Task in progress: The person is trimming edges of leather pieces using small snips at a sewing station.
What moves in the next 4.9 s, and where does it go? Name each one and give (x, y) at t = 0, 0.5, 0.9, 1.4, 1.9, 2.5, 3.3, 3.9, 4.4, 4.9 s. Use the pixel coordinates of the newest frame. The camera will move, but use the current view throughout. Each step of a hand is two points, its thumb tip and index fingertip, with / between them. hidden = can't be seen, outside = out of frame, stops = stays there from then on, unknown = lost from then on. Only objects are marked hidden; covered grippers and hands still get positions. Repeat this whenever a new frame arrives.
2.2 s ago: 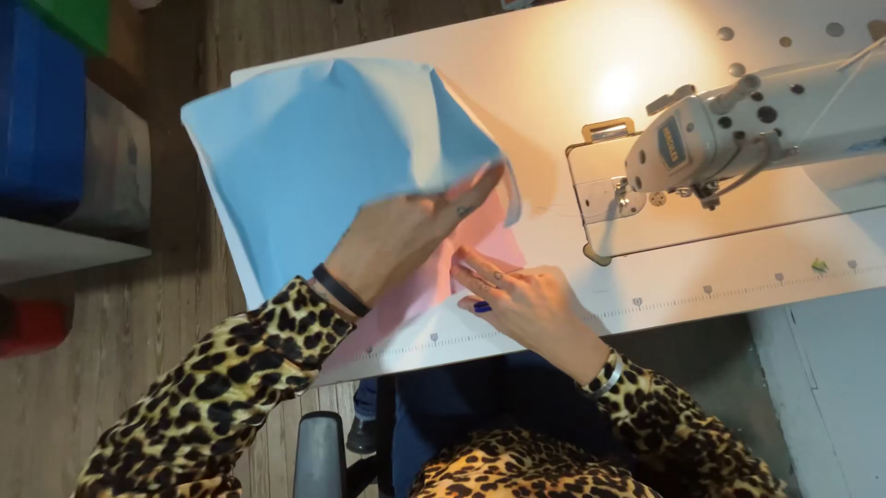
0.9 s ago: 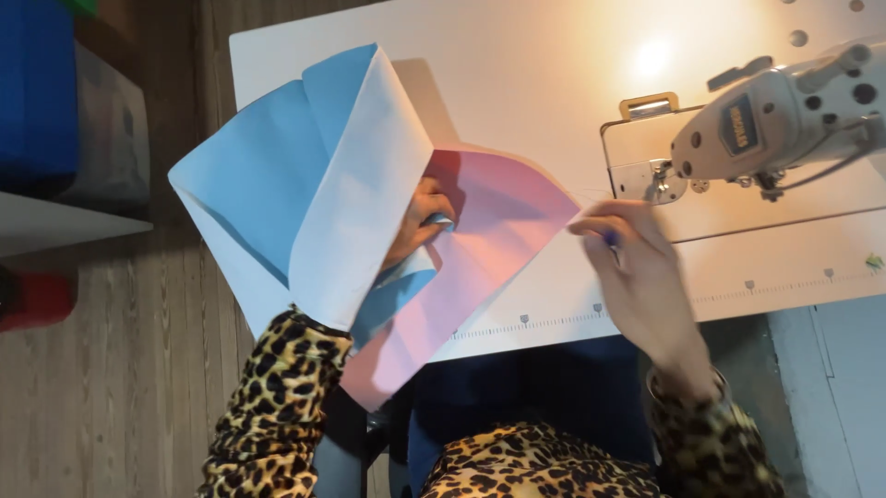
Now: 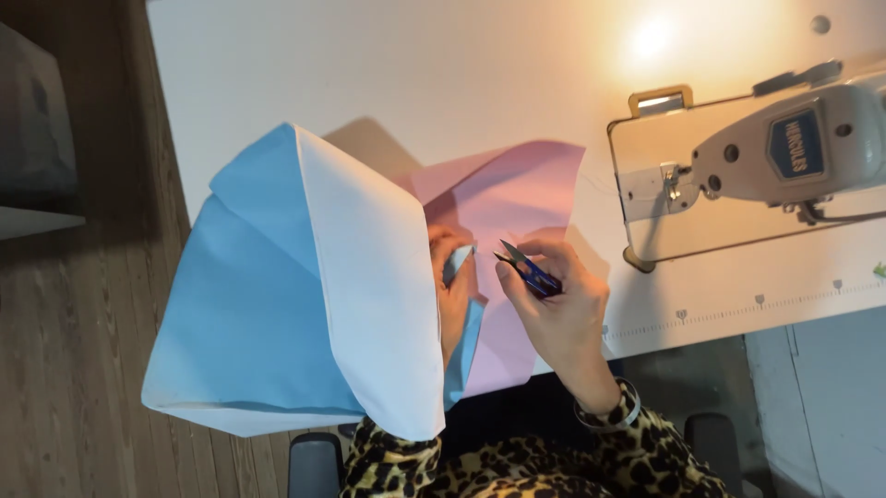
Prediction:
small blue thread snips: (530, 270) (516, 275) (515, 270) (514, 270) (515, 270) (513, 270) (512, 269) (535, 260) (525, 260) (508, 267)
left hand: (474, 261)/(468, 246) (473, 266)/(467, 250) (473, 271)/(469, 250) (472, 268)/(471, 250) (470, 260)/(464, 249) (472, 264)/(469, 252) (466, 260)/(462, 252) (470, 268)/(465, 244) (455, 256)/(453, 262) (460, 253)/(456, 258)
right hand: (504, 266)/(522, 247) (492, 271)/(510, 262) (492, 269)/(509, 261) (489, 268)/(508, 260) (491, 269)/(507, 261) (488, 267)/(504, 262) (487, 265)/(502, 262) (512, 257)/(526, 239) (502, 257)/(516, 239) (485, 264)/(497, 250)

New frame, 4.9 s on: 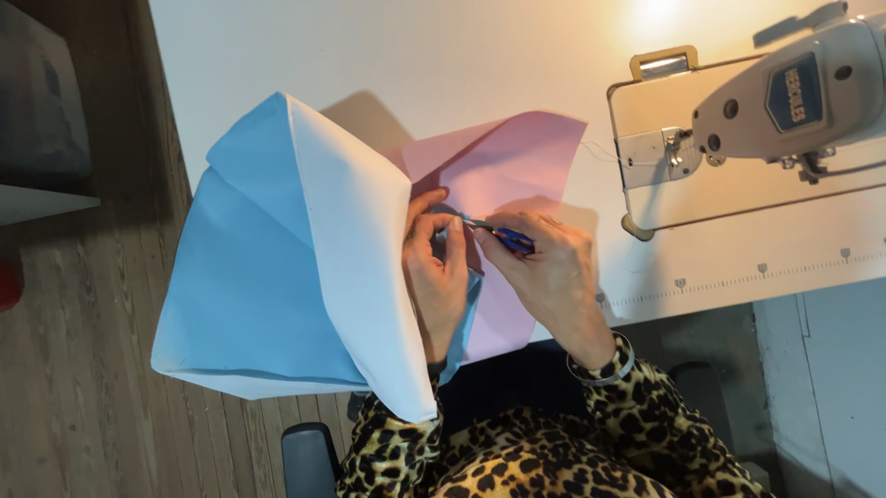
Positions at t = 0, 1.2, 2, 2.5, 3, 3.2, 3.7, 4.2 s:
small blue thread snips: (504, 237) (509, 241) (509, 240) (511, 240) (514, 240) (520, 232) (519, 227) (508, 242)
right hand: (482, 234)/(494, 220) (484, 238)/(494, 228) (482, 238)/(493, 226) (483, 239)/(497, 227) (488, 238)/(497, 230) (494, 231)/(506, 207) (500, 221)/(505, 201) (485, 243)/(500, 227)

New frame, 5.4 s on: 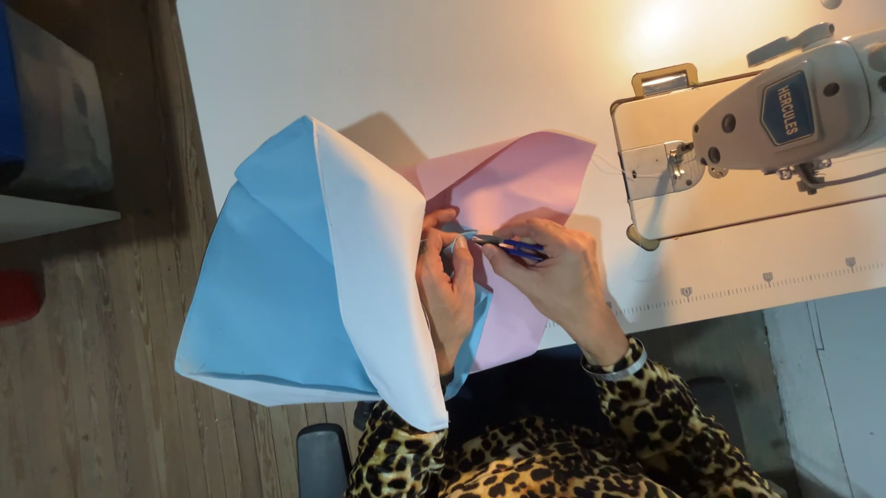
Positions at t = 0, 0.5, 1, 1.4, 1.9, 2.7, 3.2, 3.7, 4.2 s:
small blue thread snips: (512, 248) (514, 248) (514, 248) (528, 248) (520, 230) (518, 250) (516, 251) (547, 231) (517, 233)
right hand: (490, 249)/(502, 235) (491, 248)/(504, 238) (492, 250)/(505, 238) (505, 247)/(517, 234) (521, 236)/(521, 223) (497, 249)/(507, 235) (494, 252)/(502, 236) (527, 225)/(531, 211) (499, 227)/(505, 218)

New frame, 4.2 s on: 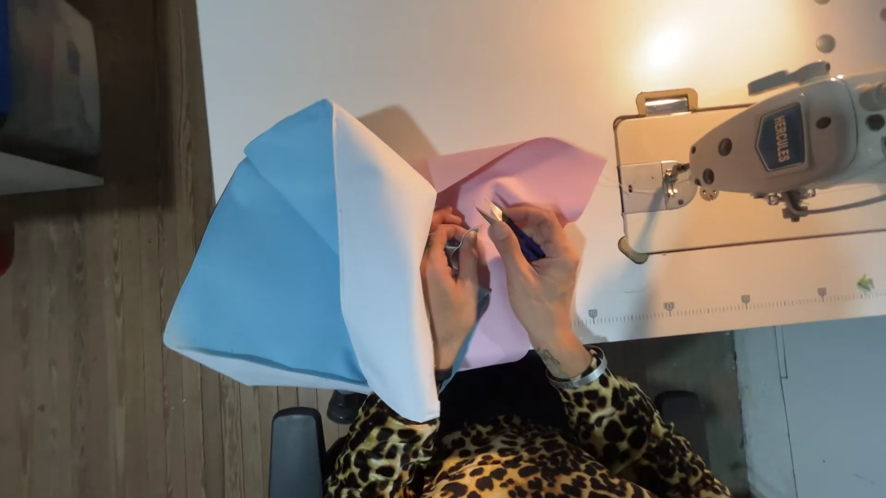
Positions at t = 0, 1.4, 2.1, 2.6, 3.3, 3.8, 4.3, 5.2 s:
blue, pink and black sewn leather piece: (381, 260) (383, 272) (391, 275) (395, 267) (389, 272) (392, 269) (390, 263) (397, 262)
small blue thread snips: (515, 234) (516, 260) (532, 255) (532, 268) (529, 268) (526, 254) (527, 277) (535, 268)
left hand: (473, 239)/(466, 240) (464, 244)/(466, 241) (485, 253)/(480, 257) (482, 247)/(478, 247) (477, 251)/(476, 255) (484, 256)/(483, 265) (475, 246)/(471, 253) (474, 246)/(467, 248)
right hand: (498, 227)/(504, 219) (497, 259)/(506, 249) (513, 248)/(519, 238) (510, 265)/(522, 253) (510, 265)/(520, 258) (511, 249)/(517, 236) (507, 273)/(522, 260) (514, 264)/(524, 253)

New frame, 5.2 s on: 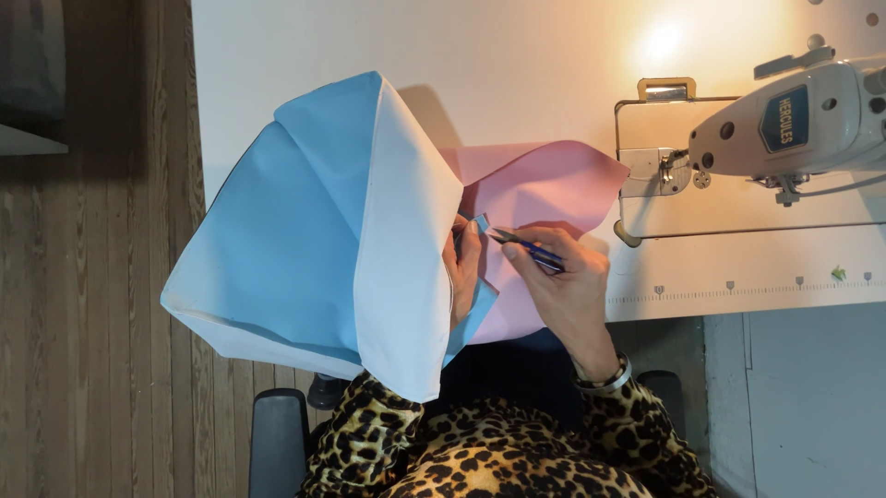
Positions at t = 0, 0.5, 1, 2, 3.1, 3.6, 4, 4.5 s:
blue, pink and black sewn leather piece: (390, 238) (392, 240) (391, 241) (401, 220) (387, 169) (382, 242) (396, 250) (387, 249)
small blue thread snips: (530, 249) (525, 252) (532, 247) (543, 213) (540, 187) (508, 215) (490, 189) (448, 170)
left hand: (470, 225)/(463, 227) (471, 224)/(464, 224) (471, 225)/(463, 224) (473, 212)/(466, 188) outside (202, 256)/(69, 161) (362, 113)/(296, 28) (323, 65)/(323, 66)
right hand: (509, 245)/(520, 234) (504, 246)/(513, 237) (510, 244)/(522, 233) (525, 205)/(529, 193) (527, 177)/(535, 160) (490, 218)/(522, 169) (477, 199)/(497, 176) (438, 180)/(439, 158)

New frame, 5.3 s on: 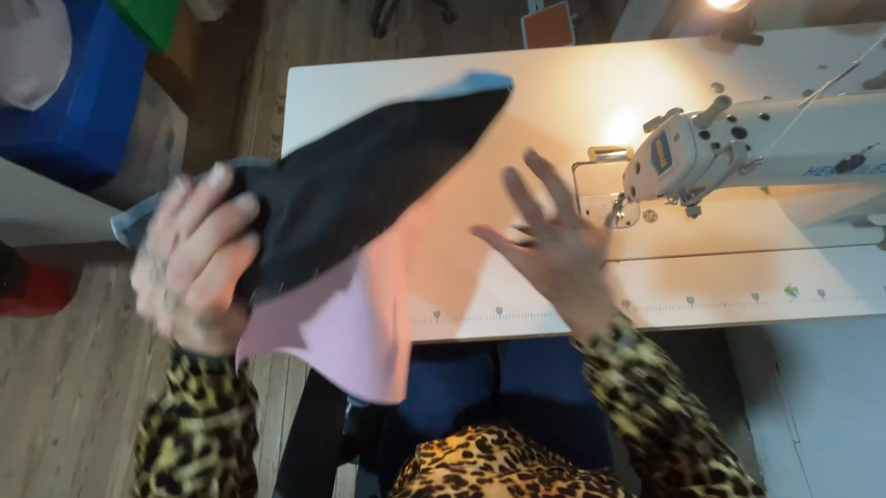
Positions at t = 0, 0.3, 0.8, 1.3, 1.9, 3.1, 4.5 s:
blue, pink and black sewn leather piece: (346, 235) (355, 299) (404, 328) (444, 351) (385, 297) hidden (449, 237)
small blue thread snips: hidden hidden (626, 230) (598, 177) (575, 136) (550, 201) (553, 275)
left hand: (238, 246)/(245, 235) (251, 325)/(241, 329) (291, 343)/(267, 322) (272, 305)/(301, 297) (191, 179)/(216, 191) unknown
right hand: (488, 228)/(496, 188) (502, 197)/(569, 195) (575, 213)/(560, 201) (630, 189)/(604, 186) (541, 130)/(537, 126) (523, 194)/(530, 195) (555, 272)/(550, 266)

